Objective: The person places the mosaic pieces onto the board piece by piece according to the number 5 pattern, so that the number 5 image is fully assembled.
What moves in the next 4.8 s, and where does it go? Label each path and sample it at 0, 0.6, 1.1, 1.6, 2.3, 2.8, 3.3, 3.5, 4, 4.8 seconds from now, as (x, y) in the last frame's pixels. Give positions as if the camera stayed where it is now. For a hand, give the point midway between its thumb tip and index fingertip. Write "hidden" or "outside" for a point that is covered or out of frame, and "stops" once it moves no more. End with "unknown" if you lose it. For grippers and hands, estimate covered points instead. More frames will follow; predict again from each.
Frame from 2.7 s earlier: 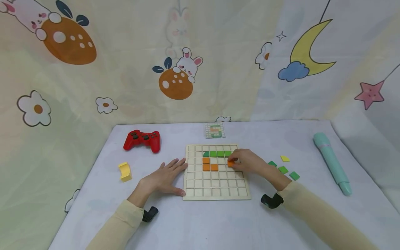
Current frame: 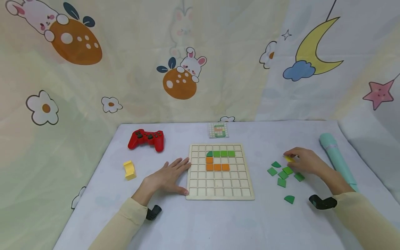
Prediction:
yellow tile: (289, 159) (288, 159) (281, 158) (253, 161) (232, 167) stops
right hand: (289, 160) (290, 160) (282, 160) (254, 162) (234, 169) (233, 169) (238, 167) (249, 164) (282, 165) (290, 173)

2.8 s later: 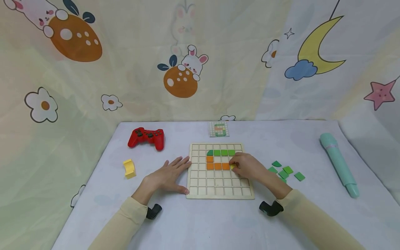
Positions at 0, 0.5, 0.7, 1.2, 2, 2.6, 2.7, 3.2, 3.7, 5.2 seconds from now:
light green square tile: (288, 169) (288, 169) (288, 169) (288, 170) (288, 171) (287, 167) (284, 167) (254, 168) (222, 175) (210, 182)
right hand: (234, 168) (238, 166) (249, 163) (283, 165) (291, 173) (290, 169) (287, 168) (255, 169) (222, 178) (223, 179)

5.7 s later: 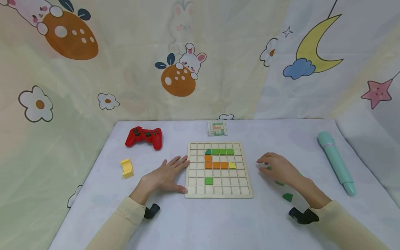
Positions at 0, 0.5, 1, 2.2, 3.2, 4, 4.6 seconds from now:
green square tile: (269, 168) (269, 168) (270, 170) (223, 186) (217, 190) stops
right hand: (261, 168) (272, 173) (272, 172) (223, 189) (218, 193) (240, 181) (280, 175)

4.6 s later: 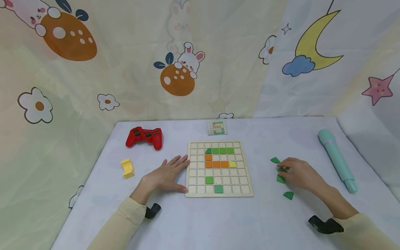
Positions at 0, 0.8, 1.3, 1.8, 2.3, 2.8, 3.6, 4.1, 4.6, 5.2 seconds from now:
green square tile: (298, 173) (298, 173) (298, 173) (292, 169) (252, 173) (229, 186) stops
right hand: (280, 173) (285, 169) (298, 171) (293, 170) (253, 177) (230, 189) (228, 192) (247, 179) (282, 172) (280, 172)

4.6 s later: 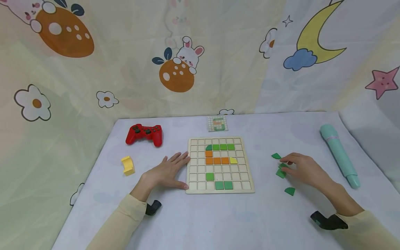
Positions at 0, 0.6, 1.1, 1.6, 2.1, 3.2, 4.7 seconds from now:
green square tile: (283, 167) (279, 166) (276, 164) (258, 165) (235, 168) stops
right hand: (283, 168) (281, 168) (276, 166) (258, 168) (235, 171) (241, 169) (275, 167)

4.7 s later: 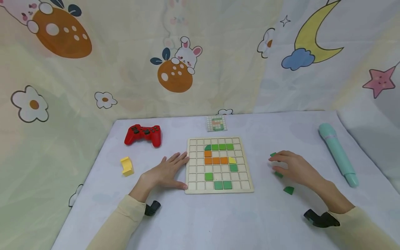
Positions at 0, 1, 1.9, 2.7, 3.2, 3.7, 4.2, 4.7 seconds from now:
green square tile: (279, 174) (268, 169) (235, 176) stops
dark green quarter-circle tile: (273, 154) (273, 154) (273, 154) (273, 154) (275, 155) (274, 154) (267, 160) (251, 171)
right hand: (274, 167) (269, 172) (235, 180) (249, 168) (274, 156) (274, 157) (267, 163) (252, 175)

